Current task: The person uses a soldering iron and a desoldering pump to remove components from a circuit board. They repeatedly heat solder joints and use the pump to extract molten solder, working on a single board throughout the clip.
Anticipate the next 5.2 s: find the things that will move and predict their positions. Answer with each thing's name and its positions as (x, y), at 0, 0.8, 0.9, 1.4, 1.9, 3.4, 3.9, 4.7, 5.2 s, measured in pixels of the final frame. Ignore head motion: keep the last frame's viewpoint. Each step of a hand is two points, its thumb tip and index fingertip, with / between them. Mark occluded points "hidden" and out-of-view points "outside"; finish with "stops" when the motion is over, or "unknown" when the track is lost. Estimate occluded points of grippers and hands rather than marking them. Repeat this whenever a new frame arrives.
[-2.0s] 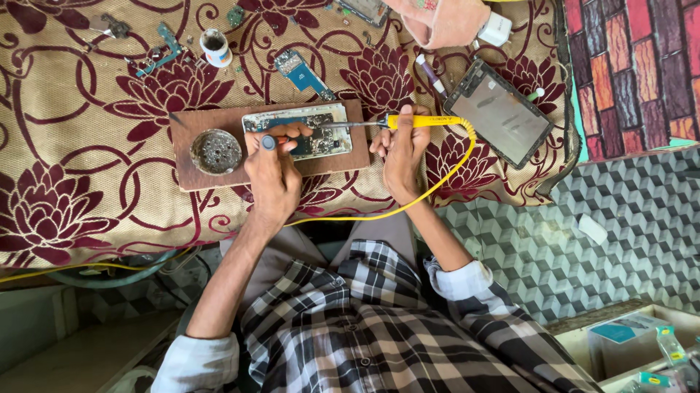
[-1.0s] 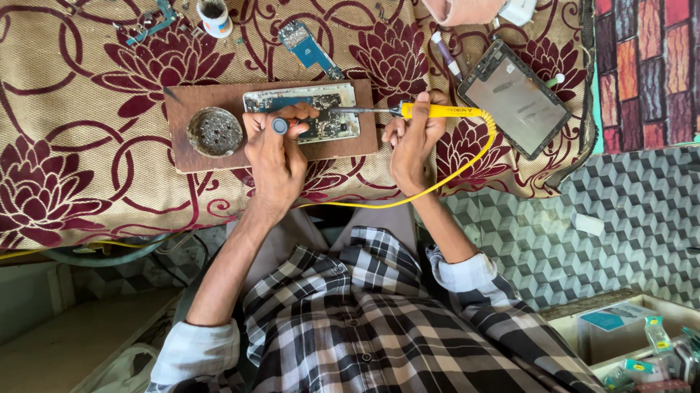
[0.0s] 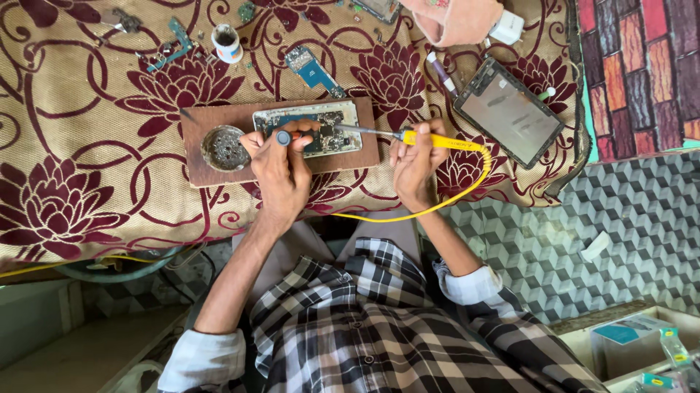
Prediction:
yellow soldering iron: (412, 138) (400, 145) (399, 149) (397, 146) (404, 145) (410, 135) stops
slim desoldering tool with gray cap: (290, 136) (296, 141) (295, 141) (298, 142) (300, 143) stops
right hand: (425, 127)/(417, 136) (405, 136)/(404, 146) (405, 139)/(406, 146) (404, 140)/(404, 148) (410, 134)/(408, 143) (419, 124)/(413, 135) (419, 126)/(415, 140) (415, 120)/(411, 135) (414, 121)/(413, 137)

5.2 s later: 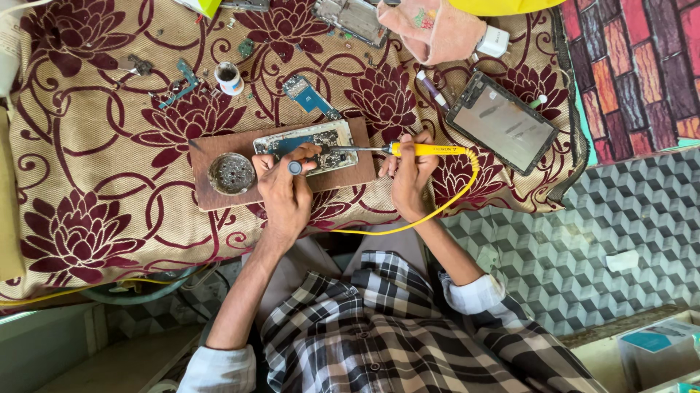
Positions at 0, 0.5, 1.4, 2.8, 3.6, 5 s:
yellow soldering iron: (400, 150) (402, 147) (401, 148) (403, 143) (402, 152) (374, 123)
right hand: (405, 137)/(405, 153) (411, 136)/(407, 146) (407, 137)/(405, 150) (413, 140)/(401, 139) (410, 140)/(404, 154) (352, 115)/(369, 132)

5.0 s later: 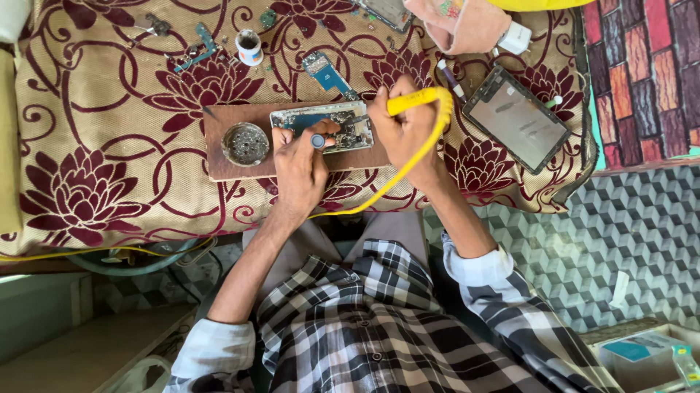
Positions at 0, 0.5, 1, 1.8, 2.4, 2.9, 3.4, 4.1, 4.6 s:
yellow soldering iron: (398, 105) (415, 85) (411, 124) (415, 146) (431, 122) (413, 130) (409, 135) (394, 108) (401, 99)
slim desoldering tool with gray cap: (322, 140) (322, 140) (325, 143) (330, 144) (323, 142) (299, 131) (304, 134) (311, 137) (312, 137)
left hand: (313, 145)/(328, 133) (314, 146)/(330, 134) (316, 144)/(330, 133) (318, 146)/(330, 132) (317, 145)/(326, 133) (304, 140)/(303, 119) (307, 147)/(315, 127) (308, 149)/(321, 132) (308, 154)/(323, 134)
right hand: (376, 96)/(392, 114) (406, 76)/(418, 101) (419, 109)/(413, 128) (423, 134)/(410, 148) (440, 122)/(436, 113) (422, 129)/(414, 122) (420, 123)/(414, 129) (380, 95)/(393, 121) (398, 81)/(406, 106)

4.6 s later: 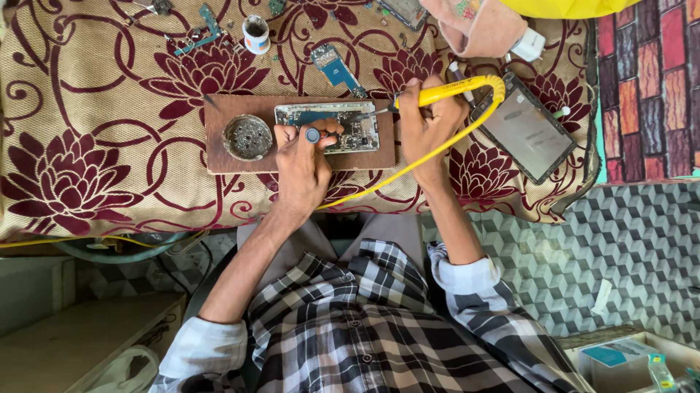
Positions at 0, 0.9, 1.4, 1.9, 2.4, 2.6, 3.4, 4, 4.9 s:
yellow soldering iron: (411, 100) (422, 111) (429, 122) (430, 145) (420, 152) (418, 150) (424, 153) (415, 155) (422, 153)
right hand: (409, 82)/(415, 108) (411, 91)/(410, 125) (447, 103)/(439, 133) (448, 137)/(429, 152) (431, 142)/(422, 155) (426, 140)/(421, 156) (436, 144)/(422, 151) (424, 145)/(417, 156) (429, 145)/(424, 157)

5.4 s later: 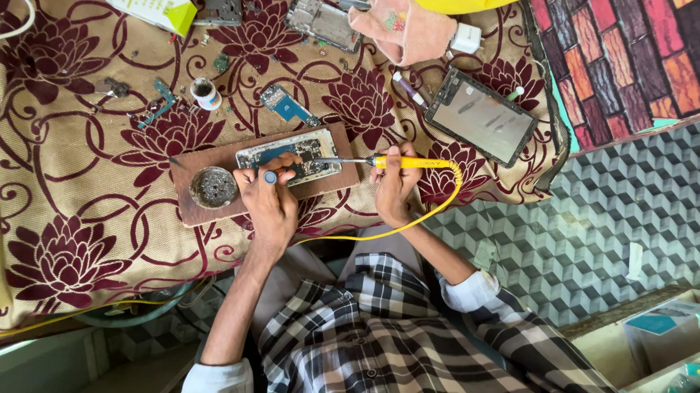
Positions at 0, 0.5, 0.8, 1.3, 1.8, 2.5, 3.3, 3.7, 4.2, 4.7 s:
yellow soldering iron: (384, 162) (382, 164) (382, 162) (383, 165) (385, 162) (381, 159) (365, 125) (365, 125) (362, 117) (360, 120)
slim desoldering tool with gray cap: (277, 175) (280, 176) (279, 177) (285, 183) (285, 179) (279, 178) (267, 138) (300, 166) (283, 180) (279, 172)
left hand: (278, 177)/(285, 168) (278, 180)/(288, 166) (278, 180)/(288, 166) (282, 184)/(294, 178) (282, 184)/(293, 169) (279, 184)/(292, 167) (268, 160)/(280, 136) (285, 175)/(313, 158) (257, 180)/(295, 161) (267, 187)/(305, 168)
right hand: (393, 150)/(388, 163) (390, 152)/(385, 163) (390, 151)/(384, 162) (388, 152)/(386, 165) (395, 151)/(387, 161) (386, 148)/(387, 164) (349, 118)/(367, 136) (350, 119)/(364, 131) (345, 112)/(359, 121) (344, 119)/(361, 129)

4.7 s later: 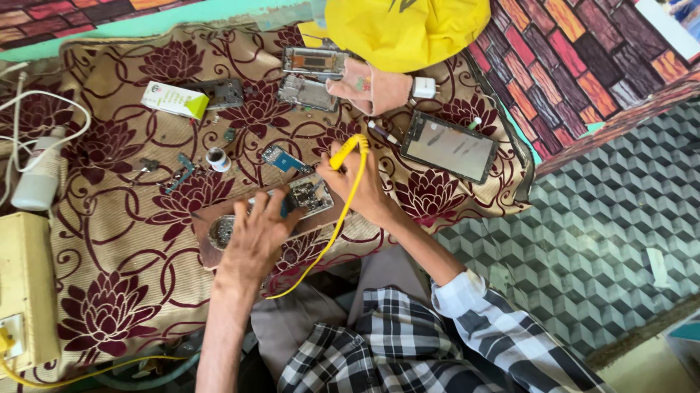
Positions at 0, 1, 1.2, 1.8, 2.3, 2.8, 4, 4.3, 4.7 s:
yellow soldering iron: (337, 160) (357, 187) (359, 188) (358, 187) (341, 174) (257, 216) (388, 180) (398, 196) (389, 183)
slim desoldering tool with gray cap: (278, 214) (268, 199) (270, 203) (273, 207) (310, 235) hidden (314, 265) hidden hidden
left hand: (267, 226)/(299, 207) (271, 202)/(275, 200) (270, 202)/(276, 199) (278, 215)/(277, 204) (298, 235)/(308, 223) (320, 248)/(325, 236) (317, 253)/(325, 256) (337, 237)/(348, 242) (342, 268)/(359, 271)
right hand: (323, 161)/(338, 167) (355, 178)/(366, 193) (357, 178)/(366, 194) (357, 177)/(366, 194) (343, 165)/(342, 172) (246, 227)/(253, 211) (396, 173)/(385, 175) (406, 187)/(396, 190) (399, 177)/(388, 181)

